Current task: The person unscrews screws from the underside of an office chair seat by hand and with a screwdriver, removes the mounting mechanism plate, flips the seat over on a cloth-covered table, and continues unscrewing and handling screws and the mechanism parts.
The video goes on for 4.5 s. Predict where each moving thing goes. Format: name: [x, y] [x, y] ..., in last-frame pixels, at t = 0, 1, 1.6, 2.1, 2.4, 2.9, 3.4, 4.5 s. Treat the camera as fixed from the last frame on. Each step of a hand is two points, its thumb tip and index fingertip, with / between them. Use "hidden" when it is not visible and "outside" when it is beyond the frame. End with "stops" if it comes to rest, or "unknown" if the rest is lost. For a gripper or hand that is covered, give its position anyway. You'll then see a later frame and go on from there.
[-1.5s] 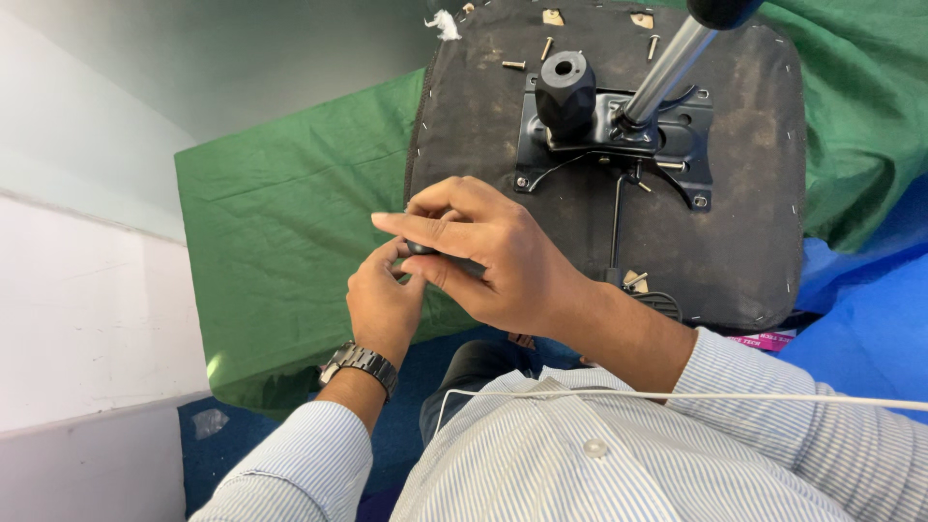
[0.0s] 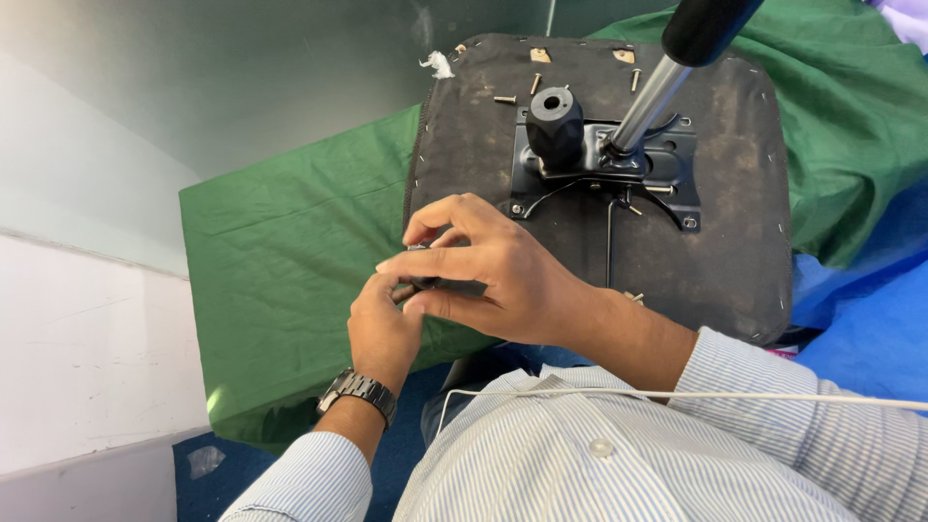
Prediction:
black-handled screwdriver: [418, 278] [424, 280] [421, 276] [418, 269] [424, 266] [424, 259] [404, 275] [414, 273]
left hand: [421, 299]/[411, 277] [430, 294]/[414, 270] [430, 296]/[416, 281] [441, 301]/[422, 289] [443, 302]/[425, 290] [441, 303]/[424, 295] [432, 297]/[420, 280] [437, 306]/[419, 292]
right hand: [415, 302]/[386, 270] [422, 298]/[387, 268] [417, 296]/[385, 265] [416, 275]/[380, 251] [413, 270]/[389, 246] [408, 277]/[393, 242] [399, 285]/[369, 269] [415, 283]/[378, 256]

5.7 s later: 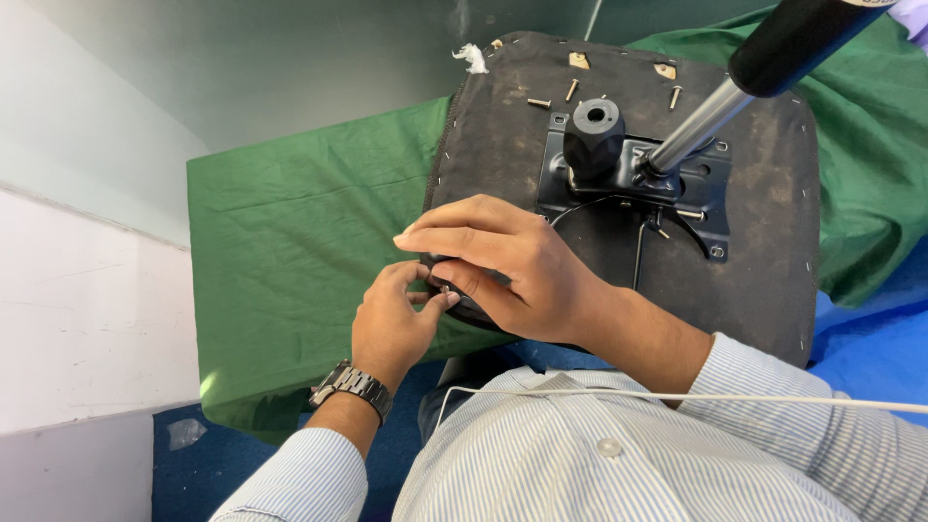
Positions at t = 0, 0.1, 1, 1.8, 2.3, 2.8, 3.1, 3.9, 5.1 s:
black-handled screwdriver: [438, 265] [437, 266] [440, 283] [439, 270] [443, 274] [439, 285] [428, 277] [442, 284] [437, 292]
left hand: [455, 298]/[434, 285] [455, 297]/[437, 286] [435, 297]/[424, 264] [452, 300]/[428, 284] [450, 303]/[425, 284] [439, 297]/[430, 265] [439, 299]/[431, 282] [440, 299]/[440, 275] [436, 306]/[427, 281]
right hand: [438, 272]/[409, 243] [441, 272]/[411, 249] [429, 302]/[411, 268] [433, 282]/[405, 251] [430, 288]/[408, 257] [433, 306]/[409, 274] [435, 290]/[402, 259] [438, 293]/[413, 267] [429, 312]/[408, 277]

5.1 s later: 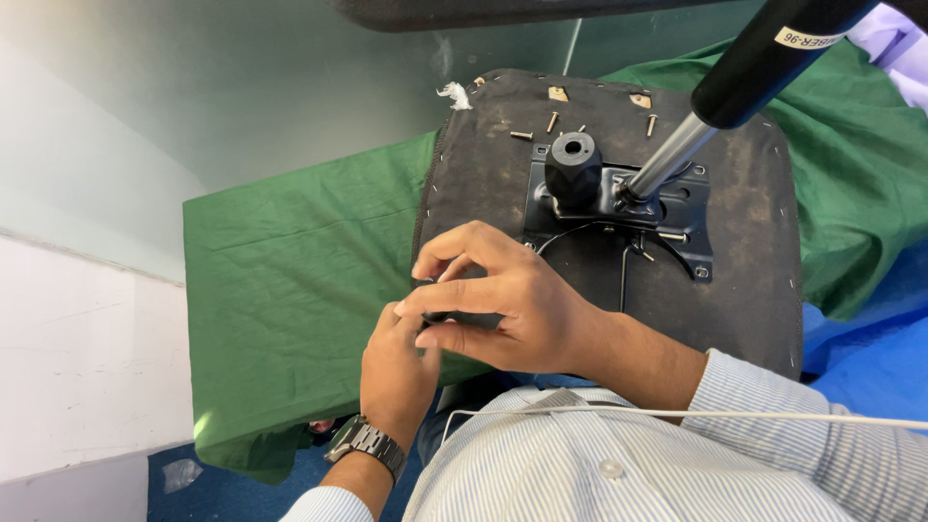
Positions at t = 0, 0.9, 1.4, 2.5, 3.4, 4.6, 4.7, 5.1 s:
black-handled screwdriver: [435, 316] [431, 300] [438, 296] [438, 302] [433, 296] [422, 302] stops
left hand: [434, 329]/[425, 304] [446, 321]/[435, 295] [440, 316]/[427, 315] [440, 311]/[431, 311] [444, 315]/[429, 309] [434, 321]/[428, 316] [433, 323]/[426, 316] [426, 326]/[422, 316]
right hand: [427, 339]/[405, 305] [437, 308]/[403, 286] [436, 312]/[407, 284] [433, 325]/[409, 292] [438, 306]/[400, 282] [409, 324]/[378, 291] [407, 327]/[382, 293] [416, 328]/[388, 304]

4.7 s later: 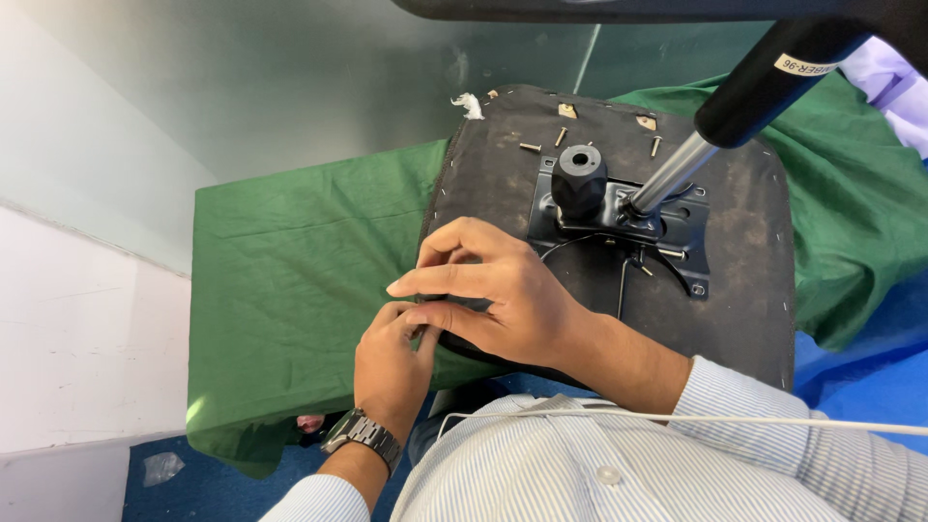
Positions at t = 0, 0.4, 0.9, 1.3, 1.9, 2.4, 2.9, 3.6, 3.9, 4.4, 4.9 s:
black-handled screwdriver: [431, 300] [429, 303] [423, 299] [424, 290] [431, 270] [442, 265] stops
left hand: [437, 323]/[431, 316] [430, 325]/[426, 315] [441, 325]/[415, 292] [443, 305]/[434, 286] [446, 288]/[437, 269] [463, 282]/[450, 257] [477, 274]/[442, 262] [478, 284]/[444, 256] [467, 278]/[442, 263] [470, 284]/[452, 256] [475, 289]/[439, 269]
right hand: [416, 317]/[393, 283] [424, 318]/[399, 292] [427, 316]/[397, 289] [427, 308]/[396, 275] [437, 281]/[407, 251] [448, 262]/[421, 244] [452, 265]/[429, 231] [449, 269]/[421, 248] [439, 276]/[412, 238] [452, 261]/[423, 237] [444, 266]/[413, 237]

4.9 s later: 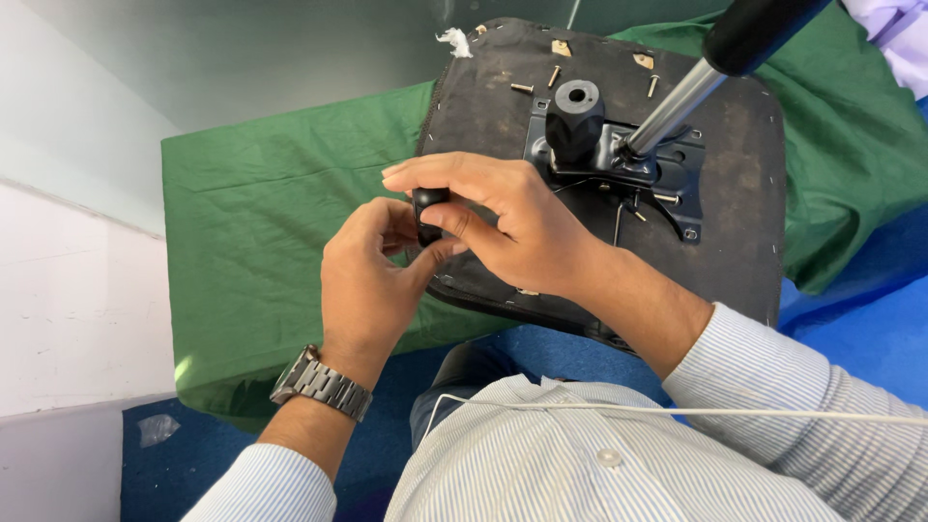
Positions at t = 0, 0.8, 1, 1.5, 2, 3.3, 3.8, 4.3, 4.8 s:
black-handled screwdriver: [429, 212] [424, 216] [436, 210] [427, 212] [433, 210] [423, 210] [422, 217] [413, 225] [426, 207]
left hand: [459, 243]/[421, 222] [445, 234]/[434, 212] [463, 239]/[433, 218] [447, 236]/[434, 208] [470, 238]/[437, 211] [462, 235]/[420, 217] [455, 248]/[413, 246] [445, 234]/[427, 218] [457, 231]/[428, 202]
right hand: [426, 215]/[392, 181] [436, 210]/[406, 198] [423, 219]/[405, 192] [432, 209]/[391, 193] [435, 210]/[397, 172] [427, 222]/[392, 179] [417, 236]/[382, 187] [424, 232]/[387, 199] [435, 198]/[396, 178]

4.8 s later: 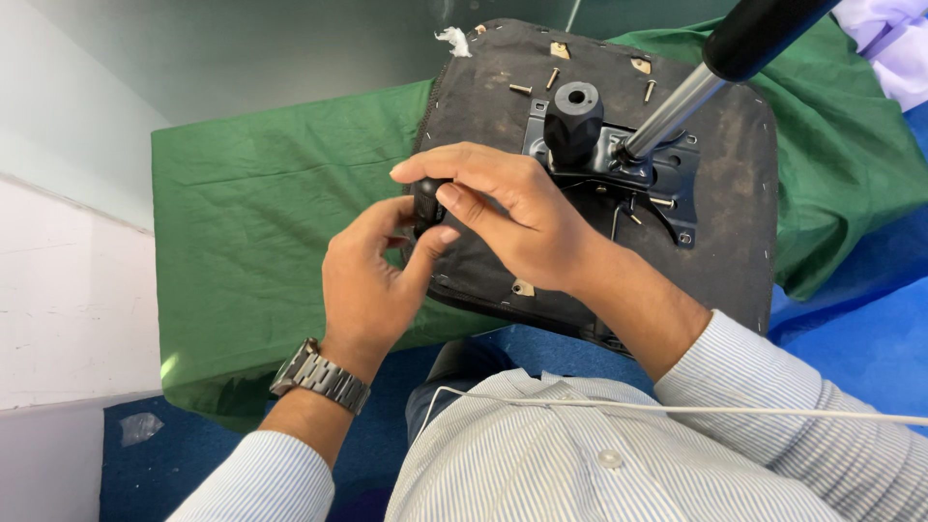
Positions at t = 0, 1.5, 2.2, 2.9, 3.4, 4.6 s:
left hand: [458, 229]/[430, 199] [433, 243]/[412, 220] [444, 239]/[412, 229] [448, 255]/[409, 244] [449, 244]/[416, 230] [450, 241]/[411, 228]
right hand: [438, 196]/[400, 174] [426, 230]/[400, 188] [420, 231]/[393, 190] [421, 238]/[392, 198] [428, 229]/[405, 195] [421, 229]/[397, 197]

